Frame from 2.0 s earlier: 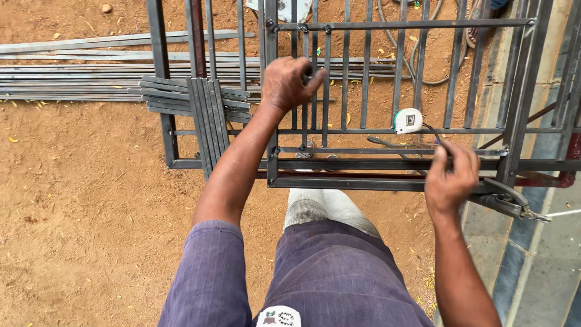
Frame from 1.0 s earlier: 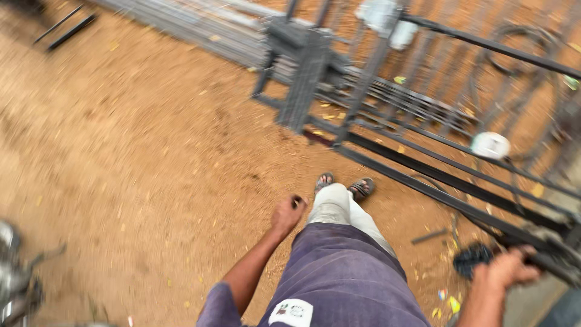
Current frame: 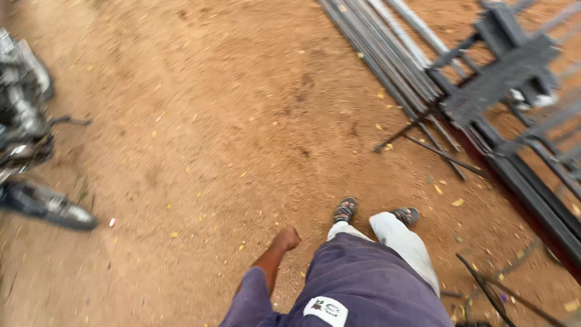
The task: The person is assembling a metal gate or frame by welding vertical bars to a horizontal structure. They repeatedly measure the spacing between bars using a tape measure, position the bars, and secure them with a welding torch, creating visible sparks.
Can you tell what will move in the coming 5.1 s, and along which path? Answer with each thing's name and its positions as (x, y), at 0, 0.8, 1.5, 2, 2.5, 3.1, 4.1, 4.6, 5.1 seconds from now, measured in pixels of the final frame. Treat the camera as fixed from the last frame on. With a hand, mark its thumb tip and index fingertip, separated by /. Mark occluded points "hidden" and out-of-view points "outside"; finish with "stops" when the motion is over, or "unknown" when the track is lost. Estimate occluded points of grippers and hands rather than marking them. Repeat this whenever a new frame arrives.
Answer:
welding electrode holder with rod: hidden (546, 288) (459, 281) (456, 252) (460, 243) (456, 238) (453, 229) stops
left hand: (299, 235)/(296, 235) (476, 76)/(462, 73) (470, 100)/(460, 93) (466, 95)/(455, 94) (458, 92)/(449, 90) (449, 98)/(444, 93) (451, 99)/(448, 93) stops

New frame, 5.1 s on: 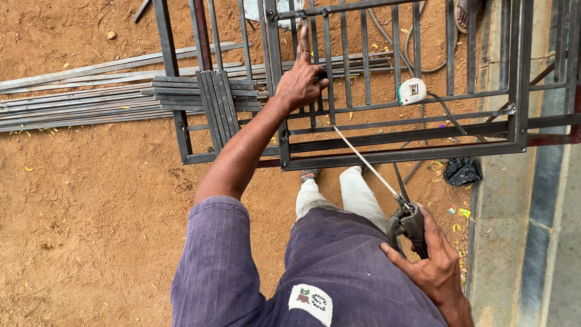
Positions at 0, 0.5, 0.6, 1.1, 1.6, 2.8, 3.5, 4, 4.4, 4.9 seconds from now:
welding electrode holder with rod: (411, 227) (414, 226) (412, 228) (414, 226) (413, 225) (425, 220) (411, 222) stops

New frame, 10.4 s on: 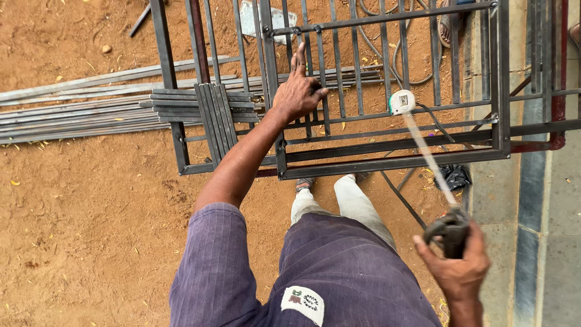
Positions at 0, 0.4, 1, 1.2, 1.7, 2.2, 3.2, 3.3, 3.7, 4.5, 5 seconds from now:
welding electrode holder with rod: (452, 233) (556, 252) (560, 179) (535, 173) (529, 173) (529, 175) (536, 172) stops
white and green tape measure: (402, 102) (402, 102) (402, 102) (402, 102) (402, 102) (402, 102) (395, 120) (396, 118) (411, 119) (433, 156) (410, 147)
short square steel bar: (205, 125) (205, 125) (205, 125) (205, 125) (205, 125) (205, 125) (205, 125) (204, 152) (204, 130) (338, 96) (337, 96)
left hand: (326, 91)/(317, 89) (329, 100)/(315, 84) (301, 107)/(276, 67) (295, 107)/(275, 71) (294, 112)/(269, 78) (296, 107)/(274, 74) (207, 150)/(203, 151) (211, 149)/(206, 148) (219, 141)/(216, 139) (338, 106)/(337, 105) (337, 107)/(335, 104)
right hand: (419, 238)/(460, 217) (518, 245)/(560, 252) (532, 165)/(555, 172) (512, 162)/(533, 168) (508, 162)/(530, 170) (508, 162)/(564, 179) (390, 130)/(400, 99) (391, 130)/(400, 98) (399, 130)/(421, 105) (415, 156)/(435, 144) (395, 151)/(410, 137)

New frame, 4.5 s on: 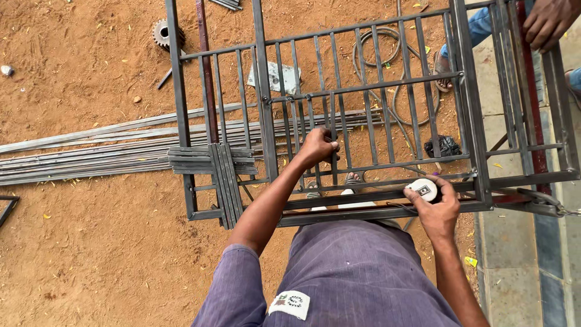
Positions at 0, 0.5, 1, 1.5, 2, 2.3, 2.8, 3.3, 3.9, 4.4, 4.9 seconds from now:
white and green tape measure: (422, 191) (400, 185) (464, 269) (497, 271) (489, 264) (409, 192) (432, 107) (420, 100) stops
short square steel bar: (333, 138) (332, 138) (332, 137) (332, 137) (331, 135) (327, 138) (322, 130) stops
left hand: (337, 142)/(337, 141) (336, 143)/(335, 140) (336, 142)/(334, 140) (335, 142)/(334, 140) (335, 143)/(333, 140) (332, 145)/(330, 141) (327, 141)/(325, 137) (327, 141)/(325, 138) (328, 142)/(325, 137) (329, 141)/(329, 139) (330, 142)/(329, 139)
right hand: (408, 189)/(427, 177) (388, 186)/(402, 171) (485, 283)/(453, 240) (507, 277)/(481, 290) (499, 242)/(472, 266) (419, 218)/(400, 219) (414, 119)/(416, 111) (409, 110)/(410, 106) stops

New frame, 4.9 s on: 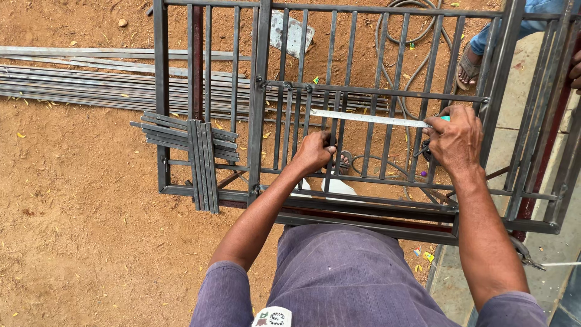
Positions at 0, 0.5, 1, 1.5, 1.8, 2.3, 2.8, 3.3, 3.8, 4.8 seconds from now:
white and green tape measure: (441, 122) (442, 121) (441, 120) (404, 128) (378, 133) stops
right hand: (426, 128)/(428, 125) (426, 128)/(428, 123) (426, 127)/(427, 123) (394, 133)/(396, 119) (373, 135)/(371, 124) (402, 137)/(407, 128) (437, 178)/(445, 170) (344, 91)/(343, 82) (341, 92)/(340, 84) (344, 96)/(341, 90)

